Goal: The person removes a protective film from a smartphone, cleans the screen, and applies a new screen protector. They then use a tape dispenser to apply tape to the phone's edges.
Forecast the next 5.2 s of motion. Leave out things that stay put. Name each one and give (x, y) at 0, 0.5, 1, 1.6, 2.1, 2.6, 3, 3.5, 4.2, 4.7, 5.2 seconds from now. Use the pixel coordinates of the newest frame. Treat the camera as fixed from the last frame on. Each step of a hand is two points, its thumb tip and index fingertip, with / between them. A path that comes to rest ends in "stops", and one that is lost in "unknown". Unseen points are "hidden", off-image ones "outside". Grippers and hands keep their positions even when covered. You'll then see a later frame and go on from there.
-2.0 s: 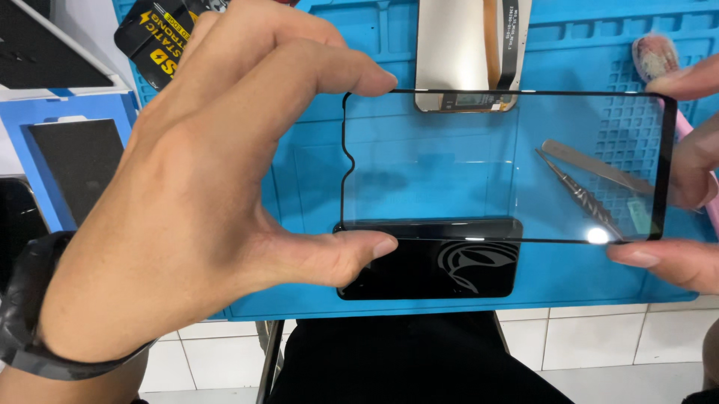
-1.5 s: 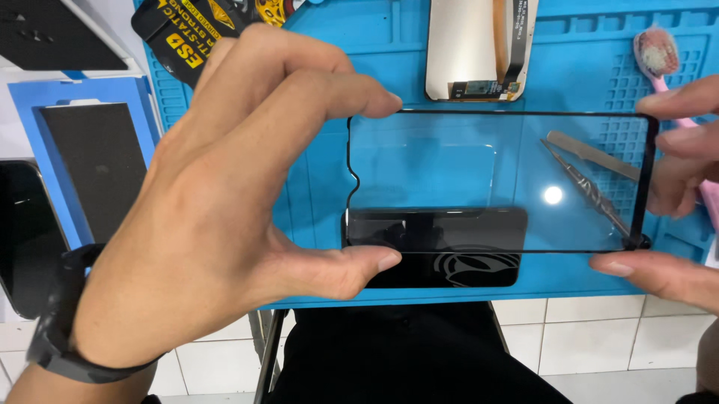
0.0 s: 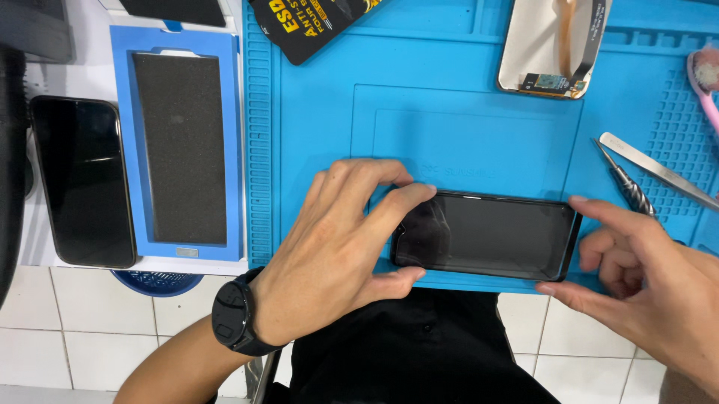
left hand: (423, 273)/(425, 193) (419, 274)/(427, 192) (429, 269)/(428, 189) (438, 265)/(436, 187) (416, 271)/(408, 183) (412, 269)/(399, 198) (413, 262)/(397, 201) (409, 259)/(395, 205) (404, 257)/(390, 210) (363, 236)/(381, 232) (380, 250)/(398, 238)
right hand: (556, 298)/(578, 199) (549, 294)/(576, 200) (547, 293)/(575, 202) (539, 294)/(566, 204) (545, 296)/(567, 199) (550, 298)/(573, 205) stops

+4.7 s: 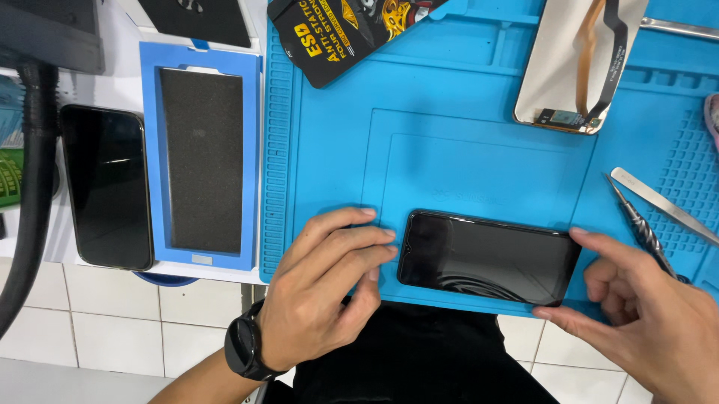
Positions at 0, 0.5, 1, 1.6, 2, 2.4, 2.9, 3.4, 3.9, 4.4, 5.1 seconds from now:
left hand: (372, 257)/(390, 255) (388, 272)/(406, 261) (401, 276)/(410, 260) (402, 276)/(411, 259) (401, 276)/(411, 258) (401, 275)/(411, 257) (406, 276)/(415, 254) (409, 278)/(417, 252) (414, 276)/(419, 251) stops

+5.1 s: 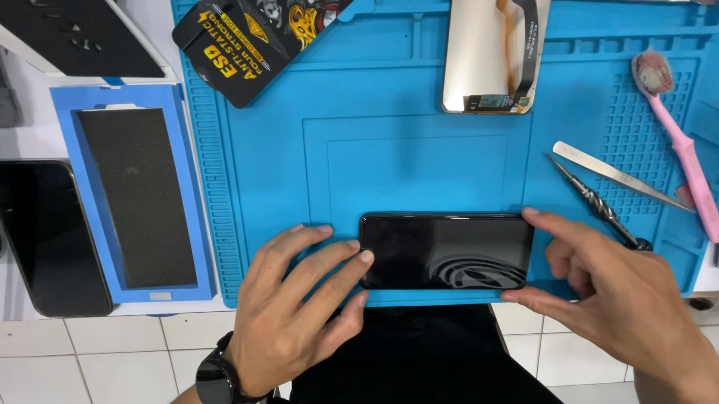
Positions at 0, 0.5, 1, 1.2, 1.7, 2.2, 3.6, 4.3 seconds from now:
left hand: (367, 288)/(368, 257) (364, 283)/(364, 255) (336, 269)/(361, 249) (340, 274)/(363, 254) (333, 289)/(361, 269) (349, 313)/(361, 291) (337, 303)/(370, 297) (359, 303)/(396, 294)

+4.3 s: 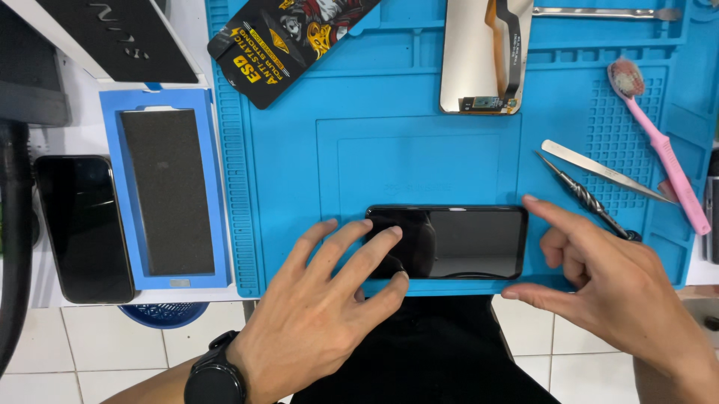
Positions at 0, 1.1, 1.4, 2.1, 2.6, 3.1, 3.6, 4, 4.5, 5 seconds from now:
left hand: (367, 285)/(401, 276) (393, 280)/(432, 274) (394, 278)/(434, 270) (414, 280)/(456, 266) (443, 277)/(474, 267) (455, 280)/(485, 268) (468, 279)/(498, 272) (474, 279)/(508, 272) (489, 279)/(519, 273) (503, 276)/(528, 273)
right hand: (517, 301)/(530, 197) (532, 280)/(558, 224) (534, 278)/(559, 226) (536, 280)/(561, 228) (555, 292)/(567, 227) (566, 300)/(570, 228) (588, 303)/(575, 227) (596, 305)/(577, 226) stops

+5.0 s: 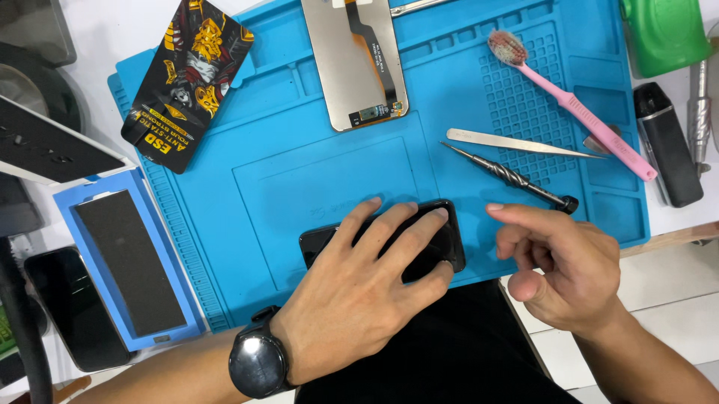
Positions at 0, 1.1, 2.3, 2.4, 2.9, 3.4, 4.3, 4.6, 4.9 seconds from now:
black-bordered glass screen protector: (420, 254) (420, 254) (420, 254) (420, 254) (420, 254) (420, 254) (355, 299) (356, 297) (369, 311)
black smartphone: (420, 254) (420, 254) (420, 254) (420, 254) (420, 254) (420, 254) (355, 299) (356, 297) (369, 311)
blue and white screen protector box: (128, 258) (128, 258) (128, 258) (128, 258) (128, 258) (128, 258) (128, 258) (133, 255) (92, 297)
left hand: (423, 278)/(445, 270) (421, 251)/(450, 247) (263, 268)/(267, 274) (272, 278)/(273, 254) (252, 291)/(244, 252) (334, 281)/(279, 239) (294, 391)/(290, 369) (298, 391)/(293, 370) outside/(302, 371)
right hand: (518, 293)/(498, 210) (524, 293)/(500, 211) (425, 228)/(420, 219) (394, 241)/(380, 217) (318, 267)/(283, 217) (366, 247)/(349, 203) (69, 151)/(59, 113) outside (11, 280)/(4, 271)

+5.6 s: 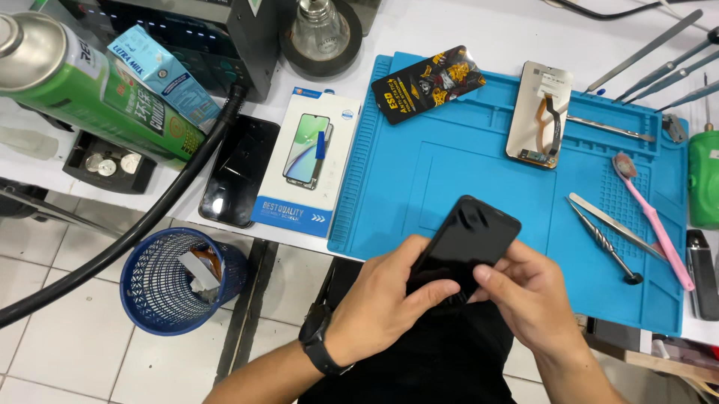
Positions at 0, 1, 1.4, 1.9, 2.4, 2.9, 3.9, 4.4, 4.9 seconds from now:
black-bordered glass screen protector: (461, 256) (549, 223) (547, 225) (484, 287) (487, 314) (479, 321) (484, 325) (506, 317) (516, 307)
black smartphone: (461, 256) (549, 223) (547, 225) (484, 287) (487, 314) (479, 321) (484, 325) (506, 317) (516, 307)
blue and white screen protector box: (307, 162) (246, 363) (176, 314) (208, 286) stops
pink tape dispenser: outside outside outside outside outside outside (501, 220) (505, 222) (508, 220)
left hand: (454, 284)/(435, 263) (184, 365)/(191, 364) (141, 340)/(155, 351) (427, 309)/(420, 246) (512, 286)/(511, 276) (515, 289)/(513, 272) (510, 306)/(523, 257) (522, 313)/(545, 253) (522, 311)/(550, 253)
right hand: (479, 269)/(469, 243) (571, 228)/(547, 205) (569, 230)/(552, 211) (513, 280)/(495, 251) outside outside (536, 247)/(529, 258) (548, 266)/(540, 272) (534, 274)/(533, 282)

